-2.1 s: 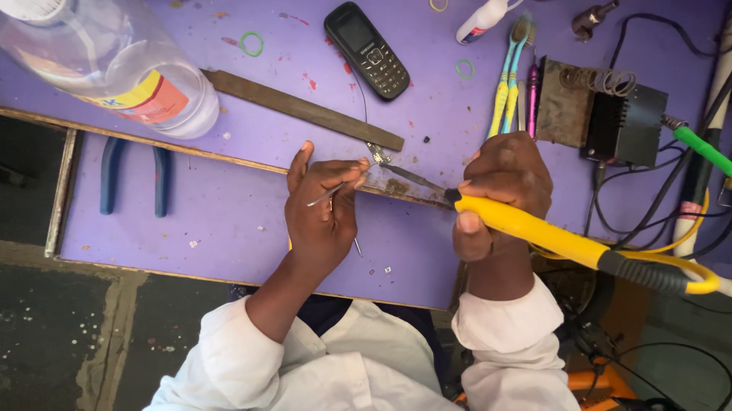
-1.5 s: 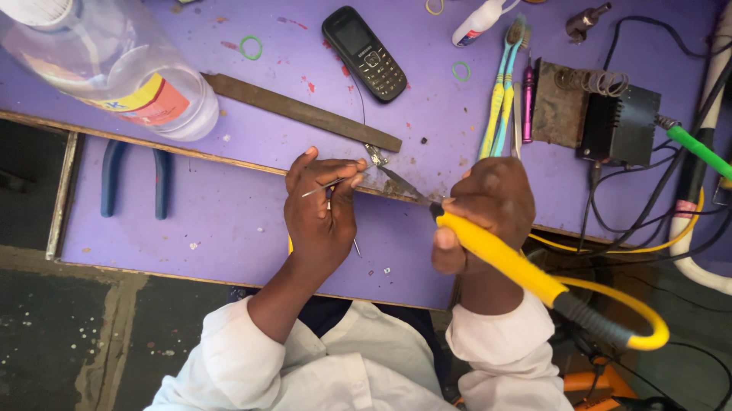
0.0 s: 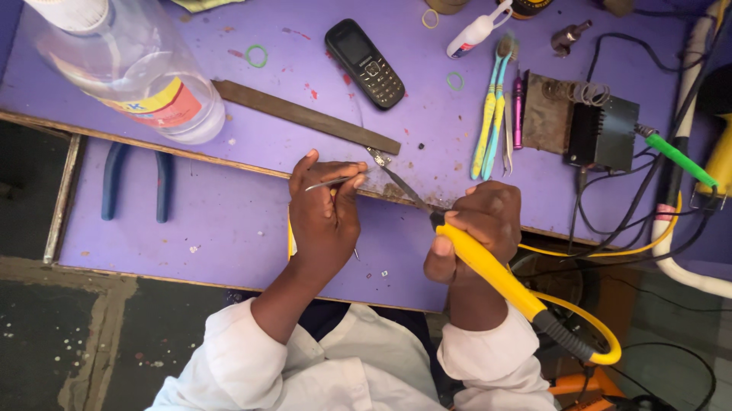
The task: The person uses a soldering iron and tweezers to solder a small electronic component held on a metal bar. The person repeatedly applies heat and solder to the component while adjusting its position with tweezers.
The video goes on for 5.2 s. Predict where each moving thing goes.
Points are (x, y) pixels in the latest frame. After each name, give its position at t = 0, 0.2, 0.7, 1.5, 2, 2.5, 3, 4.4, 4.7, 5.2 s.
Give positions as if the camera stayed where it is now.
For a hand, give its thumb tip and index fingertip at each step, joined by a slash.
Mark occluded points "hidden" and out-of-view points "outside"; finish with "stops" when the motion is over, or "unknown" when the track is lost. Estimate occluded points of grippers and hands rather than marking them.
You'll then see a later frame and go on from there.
yellow soldering iron: (480, 263) (455, 241) (460, 337) (487, 345) (498, 348) (504, 344) (490, 341) stops
metal tweezers: (333, 182) (317, 166) (360, 274) (378, 297) (415, 247) (420, 249) (292, 253) (387, 255) (405, 251) (394, 275)
flat metal file: (302, 115) (302, 115) (302, 115) (302, 115) (386, 238) (393, 235) (383, 242) (374, 251) stops
clear plastic bottle with red and yellow label: (137, 74) (137, 74) (137, 74) (137, 74) (137, 74) (137, 74) (301, 225) (255, 215) stops
left hand: (359, 174)/(351, 169) (341, 170)/(337, 165) (372, 264)/(377, 263) (384, 276)/(395, 274) (413, 255)/(417, 239) (417, 254)/(423, 241) (325, 236)/(264, 240) (385, 262)/(391, 247) (402, 260)/(408, 251) (403, 276)/(399, 270)
right hand: (435, 234)/(457, 213) (412, 218)/(435, 198) (427, 317)/(444, 300) (455, 324)/(468, 308) (469, 328)/(480, 315) (478, 325)/(490, 312) (465, 325)/(477, 311) stops

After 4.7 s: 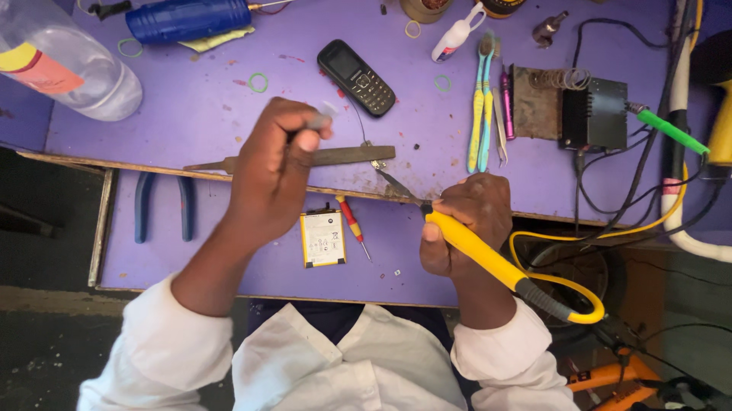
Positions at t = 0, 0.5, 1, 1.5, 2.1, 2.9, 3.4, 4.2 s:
yellow soldering iron: (469, 243) (469, 241) (471, 241) (470, 240) (474, 236) (474, 239) (479, 225) (482, 218)
metal tweezers: (318, 121) (332, 189) (335, 180) (335, 176) (335, 170) (333, 168) stops
left hand: (315, 134)/(323, 122) (347, 191)/(336, 180) (347, 183)/(331, 172) (344, 179)/(330, 171) (342, 170)/(329, 164) (341, 170)/(333, 155) (342, 167)/(330, 144) (335, 168)/(330, 161)
right hand: (424, 221)/(441, 204) (424, 220)/(443, 203) (426, 221)/(445, 204) (426, 220)/(443, 206) (431, 216)/(447, 200) (429, 219)/(448, 202) (436, 210)/(449, 190) (438, 207)/(448, 190)

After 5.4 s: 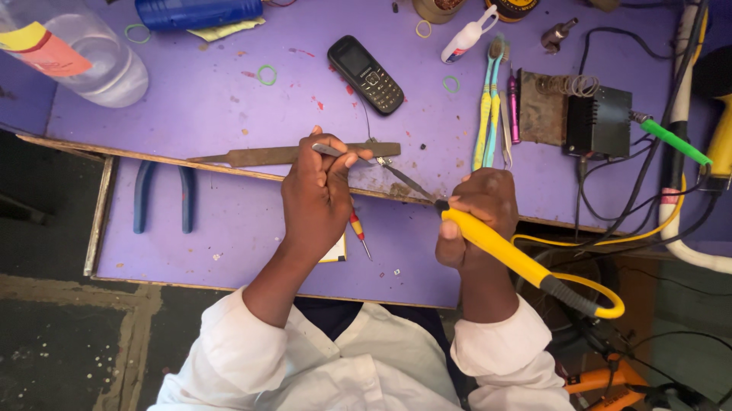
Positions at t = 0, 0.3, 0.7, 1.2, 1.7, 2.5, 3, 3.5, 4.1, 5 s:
yellow soldering iron: (484, 240) (478, 239) (476, 236) (486, 231) (481, 233) (460, 265) (462, 270) (449, 285) (430, 296) (468, 301)
left hand: (344, 153)/(340, 151) (343, 154)/(338, 150) (343, 150)/(339, 145) (349, 149)/(344, 150) (348, 148)/(343, 149) (351, 145)/(344, 145) (352, 140)/(343, 142) (352, 139)/(343, 139) (352, 143)/(342, 142) (346, 141)/(338, 137)
right hand: (441, 218)/(456, 198) (434, 216)/(452, 198) (433, 215)/(450, 197) (441, 214)/(455, 197) (437, 214)/(453, 199) (421, 236)/(439, 219) (423, 242)/(445, 223) (417, 259)/(433, 250) (405, 272)/(426, 260) (441, 278)/(468, 262)

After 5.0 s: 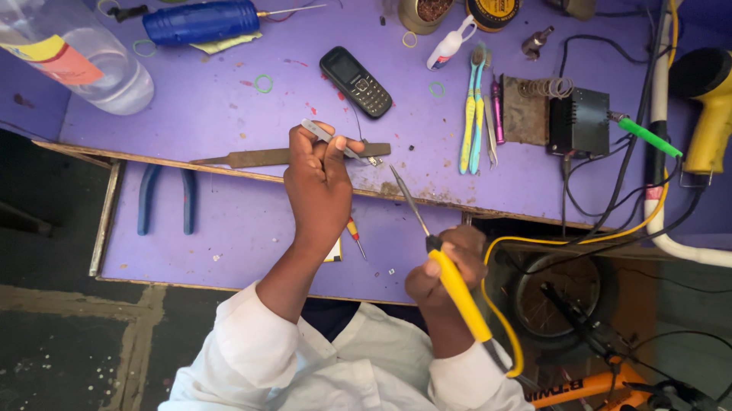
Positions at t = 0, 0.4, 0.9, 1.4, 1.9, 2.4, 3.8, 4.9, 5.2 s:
yellow soldering iron: (452, 281) (462, 247) (456, 241) (469, 201) (469, 203) (470, 196) (477, 193) (479, 199) (459, 221)
metal tweezers: (332, 139) (332, 140) (329, 138) (331, 137) (331, 138) (333, 141) (328, 161) (332, 151) (332, 149)
left hand: (337, 137)/(330, 133) (337, 138)/(330, 134) (336, 136)/(327, 134) (338, 135)/(331, 135) (337, 135)/(330, 133) (337, 137)/(330, 135) (347, 173)/(336, 164) (360, 162)/(330, 160) (358, 161)/(330, 159)
right hand: (427, 261)/(451, 245) (427, 223)/(444, 208) (421, 216)/(439, 201) (429, 186)/(442, 175) (425, 187)/(441, 177) (425, 184)/(442, 172) (433, 181)/(448, 172) (437, 184)/(452, 172) (418, 202)/(433, 190)

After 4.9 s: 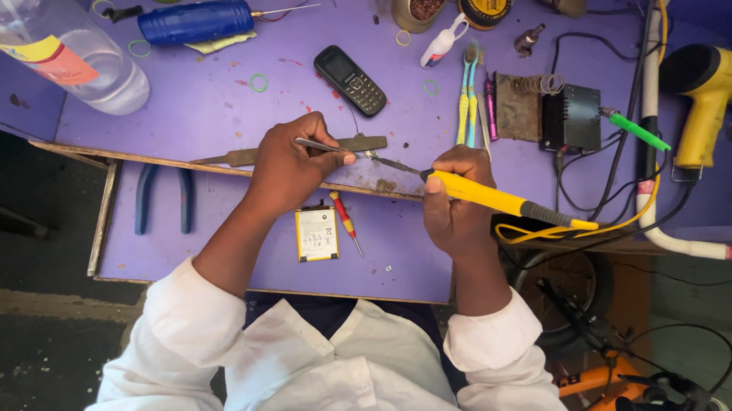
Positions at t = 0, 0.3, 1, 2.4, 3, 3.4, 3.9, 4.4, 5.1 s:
yellow soldering iron: (470, 192) (451, 213) (470, 196) (458, 178) (421, 264) (429, 277) (433, 271) (418, 289) (443, 294)
small circuit board with thin wire: (368, 152) (368, 152) (368, 152) (368, 152) (368, 152) (370, 165) stops
right hand: (428, 177)/(443, 166) (410, 195)/(425, 183) (430, 181)/(442, 170) (416, 164)/(426, 154) (393, 239)/(411, 229) (398, 253)/(420, 239) (399, 244)/(416, 239) (396, 266)/(417, 255) (416, 268)/(443, 258)

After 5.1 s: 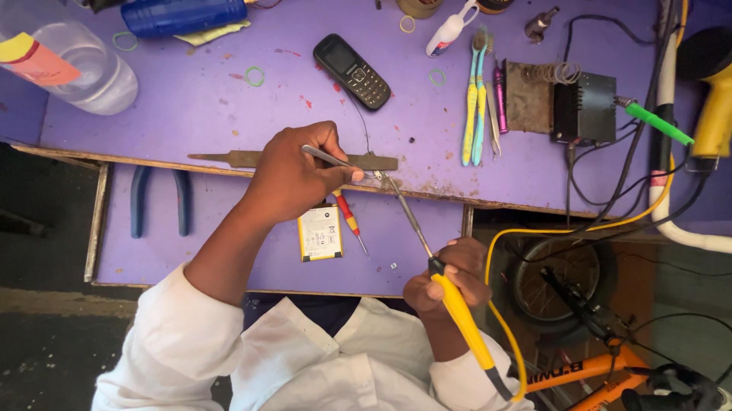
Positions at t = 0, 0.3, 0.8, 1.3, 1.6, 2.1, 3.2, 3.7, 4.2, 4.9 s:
yellow soldering iron: (456, 308) (463, 304) (513, 310) (492, 306) (480, 279) (475, 278) (530, 201) (521, 201) (521, 201) (523, 195)
metal tweezers: (332, 159) (332, 160) (322, 160) (250, 178) (336, 147) (331, 140) (366, 175) (369, 178) (370, 175) (364, 167)
flat metal file: (302, 161) (302, 161) (302, 161) (302, 161) (299, 161) (293, 144) (280, 133) stops
small circuit board with thin wire: (377, 172) (377, 172) (377, 172) (377, 172) (377, 172) (377, 172) (381, 154) (386, 151) (386, 148) (391, 144)
left hand: (362, 176)/(331, 171) (360, 176)/(333, 170) (350, 173)/(334, 164) (301, 160)/(286, 159) (346, 188)/(331, 145) (336, 156)/(320, 135) (355, 177)/(374, 150) (360, 181)/(376, 149) (360, 179)/(374, 149) (364, 166)/(373, 144)
right hand: (428, 281)/(456, 269) (435, 278)/(465, 264) (495, 295)/(504, 271) (459, 282)/(480, 264) (445, 254)/(465, 240) (438, 253)/(458, 238) (500, 192)/(504, 174) (487, 192)/(491, 174) (483, 197)/(487, 175) (488, 190)/(487, 170)

